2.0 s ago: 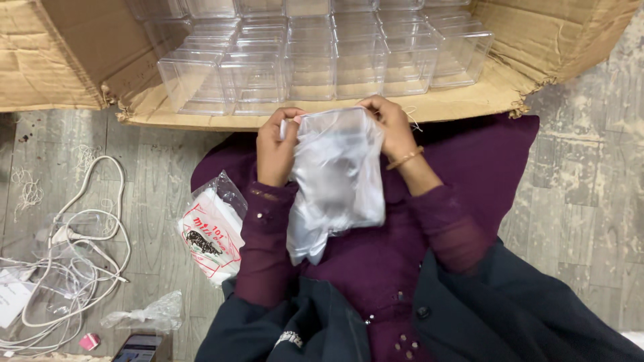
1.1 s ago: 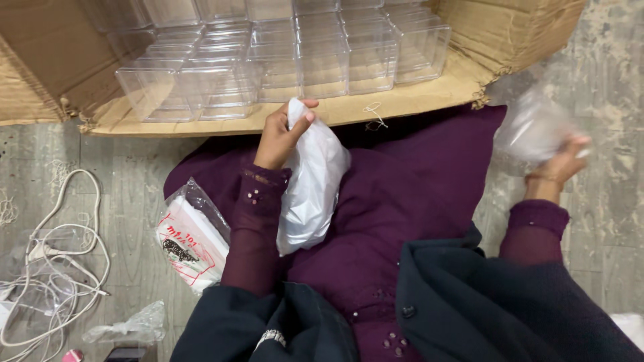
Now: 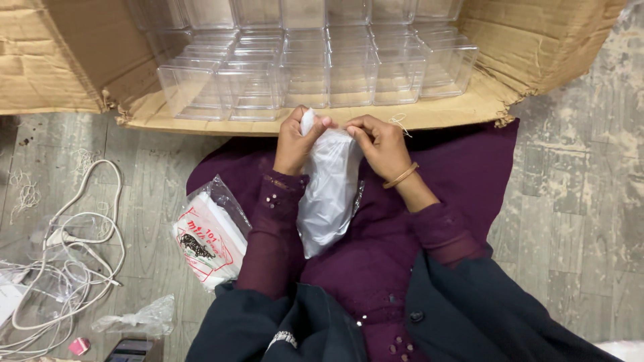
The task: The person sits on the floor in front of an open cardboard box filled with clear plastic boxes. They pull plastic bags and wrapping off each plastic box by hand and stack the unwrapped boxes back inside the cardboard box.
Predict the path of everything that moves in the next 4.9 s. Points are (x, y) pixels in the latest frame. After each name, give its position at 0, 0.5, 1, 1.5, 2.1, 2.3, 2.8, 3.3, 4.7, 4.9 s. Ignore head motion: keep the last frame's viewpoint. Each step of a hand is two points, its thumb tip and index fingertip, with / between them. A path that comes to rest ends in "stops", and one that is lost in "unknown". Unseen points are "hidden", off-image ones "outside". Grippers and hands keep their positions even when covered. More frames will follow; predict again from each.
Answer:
bunch of white plastic bags: (327, 191) (283, 181) (255, 164) (285, 197) (241, 167) (253, 170) (307, 165) (324, 175) (321, 198) (325, 201)
clear plastic box: (254, 88) (254, 88) (260, 91) (302, 143) (512, 152) (553, 165) hidden hidden hidden hidden
thin clear plastic bag: (340, 171) (297, 149) (261, 123) (297, 154) (523, 143) (559, 164) hidden hidden hidden hidden
clear plastic box: (193, 88) (193, 88) (193, 88) (193, 88) (193, 88) (216, 89) (317, 89) (315, 85) (348, 133) (356, 142)
left hand: (327, 120)/(320, 122) (254, 102)/(251, 115) (220, 92)/(220, 76) (258, 112)/(258, 115) (187, 90)/(144, 58) (215, 101)/(182, 71) (297, 90)/(306, 91) (324, 108)/(324, 108) (311, 119)/(313, 118) (327, 107)/(323, 111)
right hand: (352, 131)/(350, 128) (335, 88)/(335, 95) (294, 83)/(280, 65) (314, 115)/(301, 123) (560, 133)/(544, 124) (600, 158)/(587, 158) (586, 71)/(595, 67) (347, 121)/(344, 115) (373, 116)/(373, 114) (381, 104)/(369, 112)

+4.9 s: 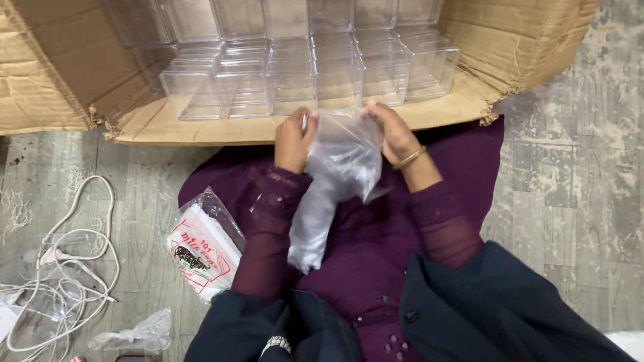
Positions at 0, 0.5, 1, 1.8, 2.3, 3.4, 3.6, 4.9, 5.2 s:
bunch of white plastic bags: (317, 206) (366, 177) (376, 173) (379, 171) (375, 170) (409, 175) (392, 181) (414, 170) (405, 172)
clear plastic box: (344, 146) (452, 164) (536, 120) hidden hidden hidden hidden hidden hidden
thin clear plastic bag: (345, 156) (447, 169) (534, 123) hidden hidden hidden hidden hidden hidden
clear plastic box: hidden hidden hidden (393, 69) (393, 69) (462, 126) (454, 133) hidden hidden
thin clear plastic bag: hidden hidden hidden (395, 153) (399, 156) (448, 167) (455, 159) hidden hidden
left hand: (314, 112)/(311, 117) (397, 100)/(388, 95) (397, 113)/(401, 108) (397, 100)/(398, 106) (388, 88)/(392, 99) (439, 90)/(436, 90) (428, 96)/(421, 97) (442, 106)/(448, 114) (430, 114)/(435, 106)
right hand: (367, 107)/(357, 116) (477, 134)/(465, 126) (576, 127)/(567, 132) (420, 113)/(419, 109) (432, 92)/(425, 95) (494, 111)/(494, 108) (473, 123)/(474, 117) (500, 126)/(501, 111) (446, 124)/(447, 120)

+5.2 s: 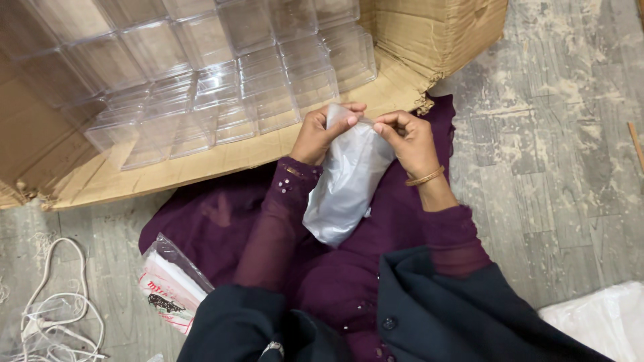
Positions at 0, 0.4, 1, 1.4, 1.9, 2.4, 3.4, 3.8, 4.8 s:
bunch of white plastic bags: (345, 181) (345, 180) (328, 175) (319, 162) (350, 189) (343, 204) (351, 174) (335, 181) (274, 174)
clear plastic box: (314, 90) (314, 90) (314, 90) (310, 80) (383, 134) (393, 199) outside outside hidden
thin clear plastic bag: hidden (355, 160) (341, 143) (328, 119) (383, 168) (388, 199) outside outside hidden
clear plastic box: hidden hidden hidden hidden hidden hidden (309, 81) (309, 81) (259, 91)
thin clear plastic bag: hidden hidden hidden hidden hidden hidden (370, 158) (338, 167) (291, 132)
left hand: (354, 120)/(359, 110) (347, 115)/(344, 111) (306, 102)/(302, 108) (291, 97)/(289, 74) (346, 111)/(350, 110) (387, 109)/(389, 105) (353, 102)/(366, 103) (330, 115)/(334, 114) (234, 109)/(232, 91)
right hand: (376, 125)/(377, 120) (373, 118)/(373, 113) (391, 90)/(386, 97) (342, 75)/(325, 56) (408, 121)/(406, 115) (408, 154)/(381, 138) (389, 127)/(383, 116) (357, 118)/(356, 114) (292, 86)/(272, 70)

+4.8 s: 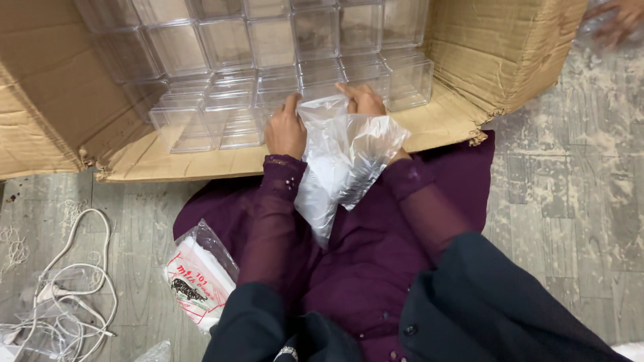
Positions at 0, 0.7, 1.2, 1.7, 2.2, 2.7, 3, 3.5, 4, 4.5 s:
bunch of white plastic bags: (322, 181) (343, 230) (374, 229) (365, 218) (363, 217) (349, 219) (337, 217) (325, 223) (288, 213) (297, 198)
clear plastic box: (324, 101) (371, 169) (438, 232) (508, 187) (628, 53) (628, 53) (628, 53) hidden hidden hidden
thin clear plastic bag: (360, 146) (387, 182) (437, 234) (509, 188) (629, 54) (629, 54) (629, 54) hidden hidden hidden
thin clear plastic bag: hidden hidden hidden (378, 206) (379, 203) (354, 211) (342, 212) (328, 212) (304, 177) (302, 159)
left hand: (295, 113)/(298, 97) (345, 146)/(342, 144) (406, 148)/(396, 146) (380, 146)/(379, 144) (367, 142)/(374, 149) (346, 151)/(351, 153) (323, 150)/(320, 154) (294, 149)/(303, 165) (277, 145)/(267, 155) (256, 122)/(248, 98)
right hand: (355, 100)/(340, 83) (399, 155)/(399, 147) (435, 201)/(407, 190) (532, 164)/(535, 172) (490, 134)/(486, 129) (366, 162)/(361, 158) (345, 156)/(342, 151) (330, 149)/(324, 150) (344, 120)/(338, 126) (317, 108)/(303, 90)

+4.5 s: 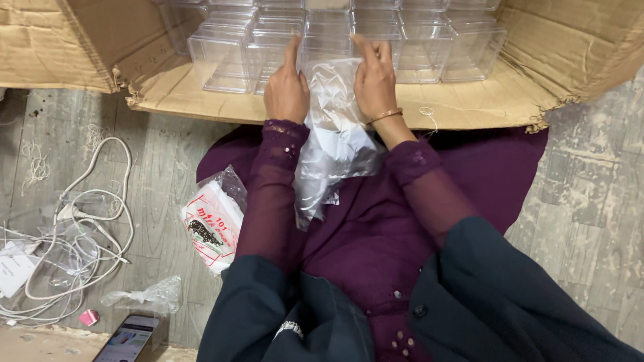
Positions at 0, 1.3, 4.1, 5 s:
bunch of white plastic bags: (327, 161) (337, 162) hidden (312, 148)
clear plastic box: (328, 62) (352, 90) hidden hidden
thin clear plastic bag: (340, 121) (355, 132) hidden hidden
thin clear plastic bag: hidden hidden (328, 131) (344, 111)
left hand: (297, 72)/(295, 43) (311, 78)/(313, 71) unknown
right hand: (366, 66)/(356, 43) (393, 75)/(381, 63) (328, 98)/(330, 91) (397, 68)/(389, 69)

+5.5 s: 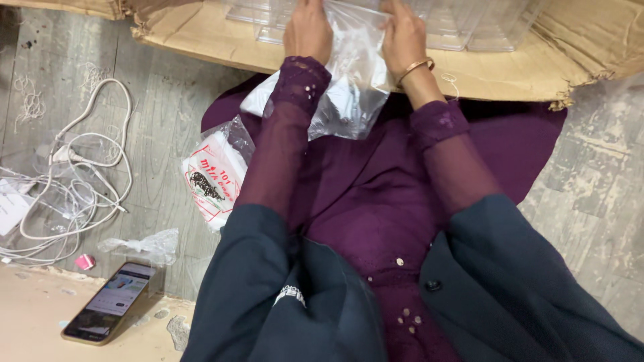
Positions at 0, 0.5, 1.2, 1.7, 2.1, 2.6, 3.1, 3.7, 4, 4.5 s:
bunch of white plastic bags: (327, 85) (332, 119) (324, 151) (283, 104) (314, 113) (314, 107) (337, 111) (349, 115) (347, 112) (347, 107)
clear plastic box: (354, 25) (365, 45) (377, 154) (563, 146) hidden hidden hidden hidden hidden hidden
thin clear plastic bag: (352, 70) (355, 88) (366, 159) (563, 144) hidden hidden hidden hidden hidden hidden
clear plastic box: hidden outside outside outside (358, 14) (358, 3) stops
clear plastic box: (501, 22) (501, 22) (501, 22) (501, 22) (501, 22) (529, 13) (401, 31) (403, 19) stops
thin clear plastic bag: hidden hidden hidden hidden hidden hidden hidden (364, 100) (358, 96) (388, 80)
left hand: (315, 13)/outside (328, 24)/(332, 17) (361, 52)/(361, 51) (259, 5)/outside (329, 22)/outside (306, 22)/outside (347, 45)/outside (365, 44)/(365, 40) (364, 36)/(364, 36) (368, 20)/(358, 18)
right hand: (390, 22)/(380, 0) (409, 37)/(402, 21) (388, 107)/(366, 111) (616, 143)/(616, 153) (635, 28)/(635, 28) (538, 11)/outside (406, 30)/(406, 11) (379, 53)/(378, 50) (380, 43)/(378, 43) (447, 22)/(444, 14)

